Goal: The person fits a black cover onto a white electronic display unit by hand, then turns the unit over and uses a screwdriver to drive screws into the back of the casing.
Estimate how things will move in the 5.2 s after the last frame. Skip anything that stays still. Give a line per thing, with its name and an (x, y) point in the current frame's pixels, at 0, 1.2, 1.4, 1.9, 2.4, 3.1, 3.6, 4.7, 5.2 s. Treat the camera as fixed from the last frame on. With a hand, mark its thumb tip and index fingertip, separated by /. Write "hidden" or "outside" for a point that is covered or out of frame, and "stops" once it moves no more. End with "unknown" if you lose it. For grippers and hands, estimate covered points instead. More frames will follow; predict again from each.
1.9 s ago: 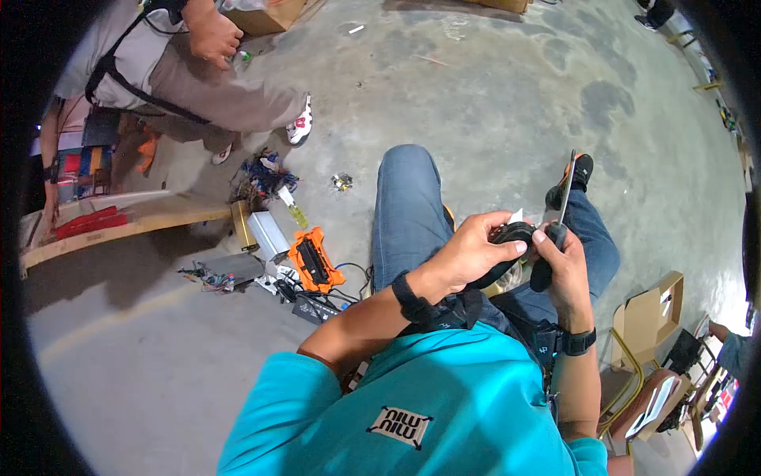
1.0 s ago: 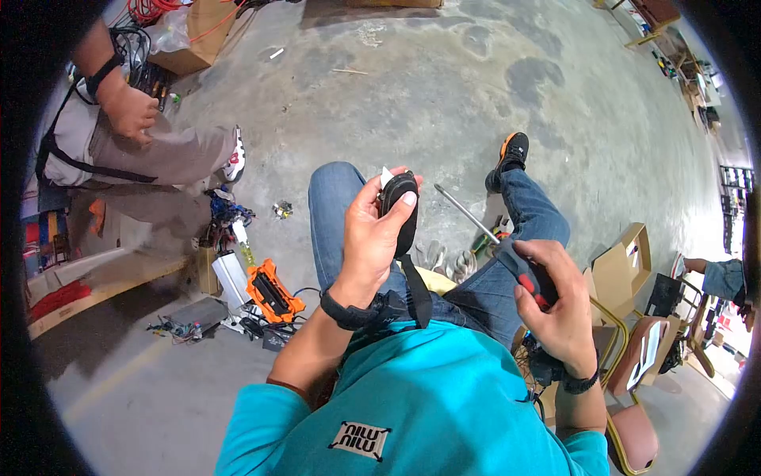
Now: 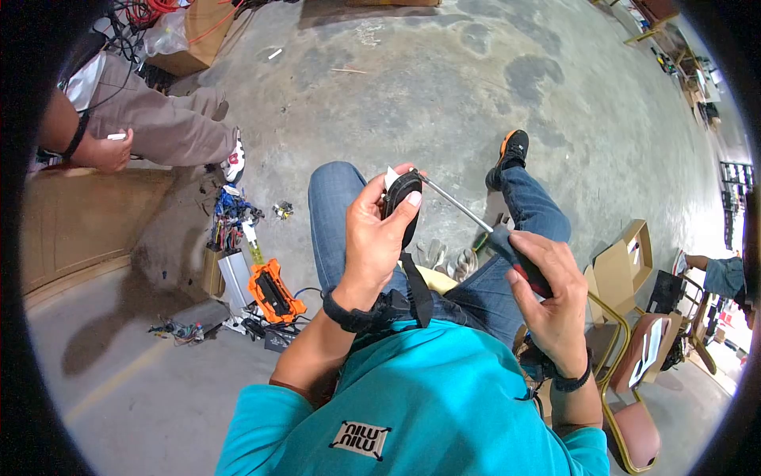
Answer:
black oval display unit: (403, 205) (394, 196) (393, 195) (390, 196) (391, 196) (394, 195) (394, 196) (388, 196) (387, 188)
black and red screwdriver: (503, 239) (494, 219) (489, 216) (490, 211) (488, 214) (491, 214) (495, 214) (486, 214) (487, 202)
left hand: (420, 194)/(411, 167) (410, 192)/(401, 171) (408, 190)/(398, 169) (406, 191)/(396, 169) (406, 192)/(397, 171) (408, 190)/(400, 170) (412, 191)/(402, 170) (406, 194)/(396, 173) (363, 165)/(376, 160)
right hand: (514, 277)/(516, 242) (526, 259)/(569, 216) (524, 254)/(565, 209) (529, 238)/(559, 207) (520, 249)/(556, 205) (526, 251)/(563, 206) (535, 240)/(553, 215) (523, 236)/(532, 223) (463, 227)/(466, 219)

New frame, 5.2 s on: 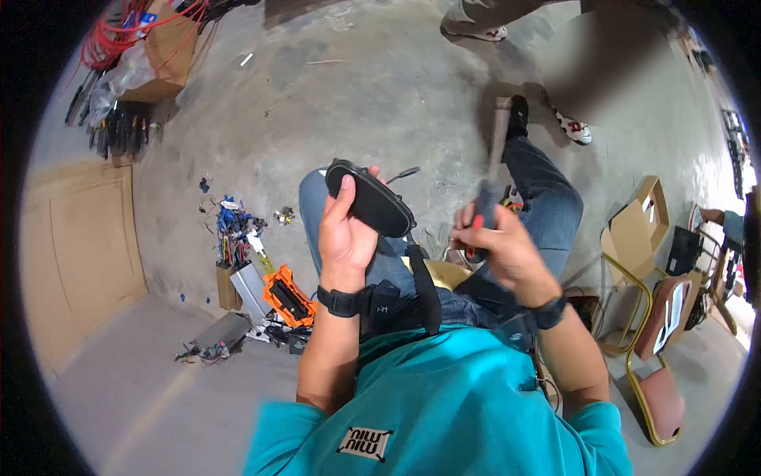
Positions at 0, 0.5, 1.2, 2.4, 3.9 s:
black oval display unit: (371, 199) (399, 174) (402, 166) (392, 147) (399, 220)
black and red screwdriver: (485, 200) (448, 171) (472, 179) (451, 126) (466, 196)
left hand: (340, 179)/(354, 169) (384, 161)/(386, 158) (397, 160)/(401, 160) (391, 145)/(394, 139) (407, 220)/(414, 200)
right hand: (461, 232)/(463, 222) (428, 187)/(429, 181) (464, 177)/(468, 182) (436, 128)/(437, 133) (424, 211)/(432, 206)

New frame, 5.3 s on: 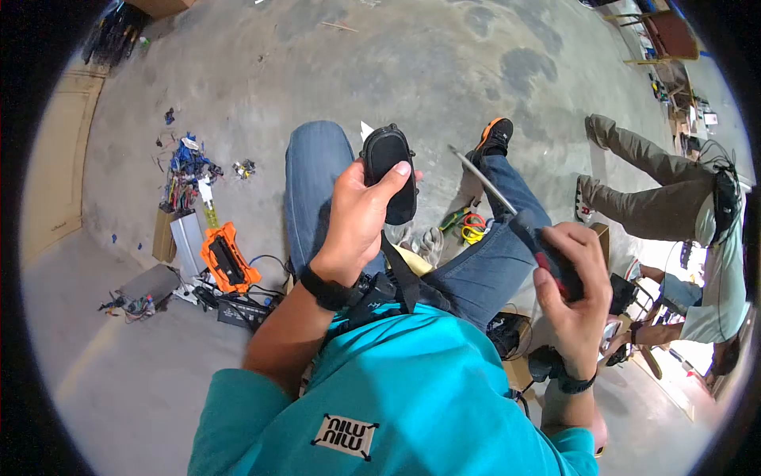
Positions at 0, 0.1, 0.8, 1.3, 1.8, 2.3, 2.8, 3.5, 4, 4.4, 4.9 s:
black oval display unit: (389, 173) (388, 173) (386, 173) (388, 174) (391, 175) (401, 170) (404, 166) (415, 182) (413, 176) (443, 185) (435, 168)
black and red screwdriver: (527, 228) (527, 225) (513, 220) (502, 217) (504, 215) (525, 214) (540, 222) (551, 255) (555, 238) (558, 236) (561, 227)
left hand: (405, 165)/(404, 160) (403, 164)/(404, 159) (405, 165)/(405, 161) (406, 169)/(406, 161) (408, 169)/(409, 162) (420, 165)/(419, 160) (421, 160)/(419, 155) (432, 175)/(427, 170) (428, 162)/(421, 156) (461, 174)/(454, 177) (451, 160)/(448, 155)

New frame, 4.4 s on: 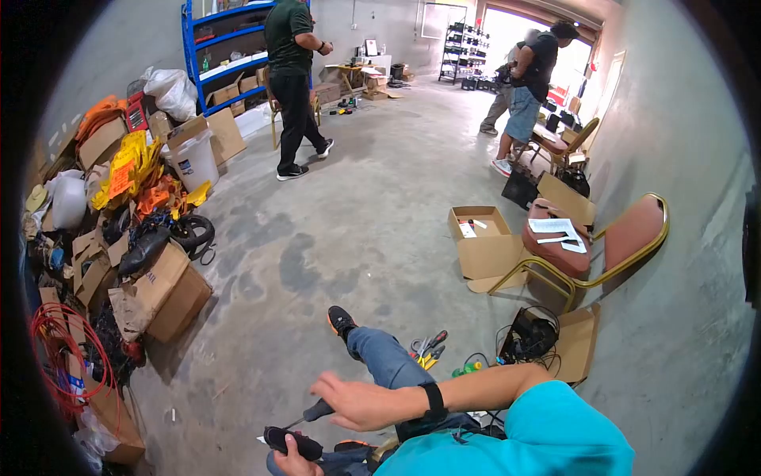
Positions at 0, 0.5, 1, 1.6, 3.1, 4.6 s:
black oval display unit: (293, 443) (286, 440) (276, 441) (274, 443) (274, 446) (274, 449)
black and red screwdriver: (315, 412) (308, 410) (304, 416) (292, 421) (287, 427) (294, 420)
left hand: (288, 433)/(293, 433) (284, 431)/(283, 429) (275, 434)/(272, 430) (274, 435)/(269, 431) (272, 440)/(269, 437) (272, 442)/(269, 439)
right hand: (329, 411)/(323, 390) (340, 417)/(324, 406) (339, 418)/(322, 398) (320, 422)/(308, 399) (316, 433)/(297, 412) (319, 414)/(312, 397)

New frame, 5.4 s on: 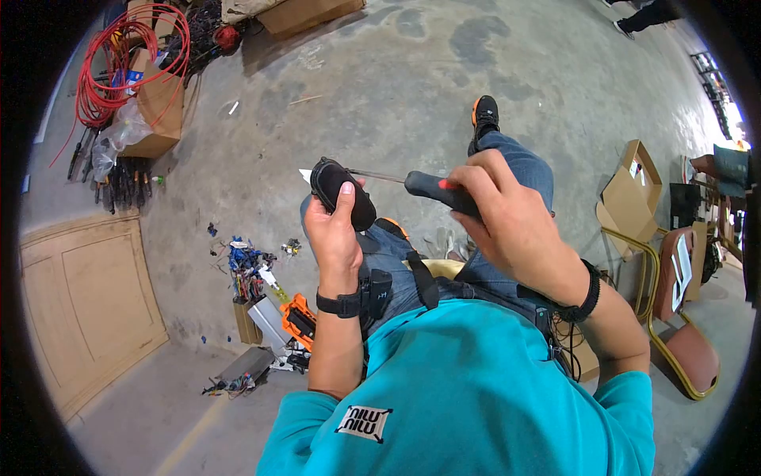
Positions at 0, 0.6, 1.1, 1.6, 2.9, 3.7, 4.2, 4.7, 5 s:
black oval display unit: (342, 194) (341, 194) (340, 193) (339, 188) (373, 173) (337, 157) (322, 176) (320, 180) (321, 184)
black and red screwdriver: (421, 184) (418, 186) (424, 191) (434, 184) (435, 193) (400, 134) (383, 164) stops
left hand: (349, 184)/(344, 178) (348, 183)/(344, 177) (348, 184)/(344, 176) (346, 179)/(343, 174) (368, 170)/(374, 172) (347, 159)/(338, 150) (344, 183)/(321, 163) (344, 186)/(321, 166) (342, 193)/(322, 172)
right hand: (449, 212)/(462, 177) (445, 210)/(460, 169) (451, 210)/(463, 196) (457, 169)/(463, 206) (429, 196)/(437, 195) (382, 146)/(388, 151) (363, 183)/(373, 182) stops

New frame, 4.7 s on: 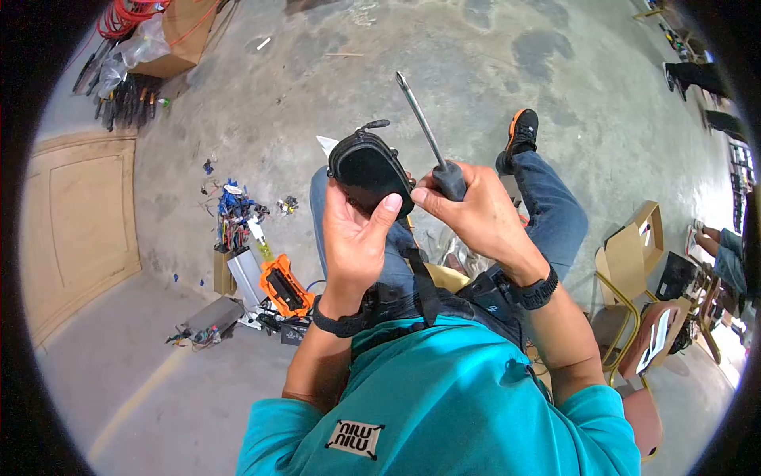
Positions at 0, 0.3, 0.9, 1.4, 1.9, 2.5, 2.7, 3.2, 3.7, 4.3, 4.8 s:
black oval display unit: (370, 176) (366, 179) (392, 182) (365, 180) (302, 168) (293, 173) (294, 172) (296, 172) (306, 170) (316, 171) (325, 173)
black and red screwdriver: (447, 177) (446, 174) (465, 182) (477, 194) (489, 242) (459, 237) (458, 234) (456, 227) (407, 227) (402, 218) (414, 181)
left hand: (398, 194)/(374, 158) (390, 198)/(371, 164) (414, 200)/(395, 155) (384, 192)/(370, 162) (342, 182)/(305, 148) (333, 188)/(294, 154) (334, 188)/(296, 152) (337, 189)/(299, 153) (344, 187)/(314, 158) (348, 187)/(324, 154) (354, 189)/(335, 156)
right hand: (419, 193)/(429, 193) (417, 194)/(429, 196) (429, 195)/(439, 207) (459, 225)/(455, 195) (522, 282)/(513, 247) (504, 281)/(484, 249) (503, 277)/(482, 245) (515, 270)/(486, 243) (449, 301)/(483, 217) (458, 256)/(474, 162) (468, 220)/(490, 137)

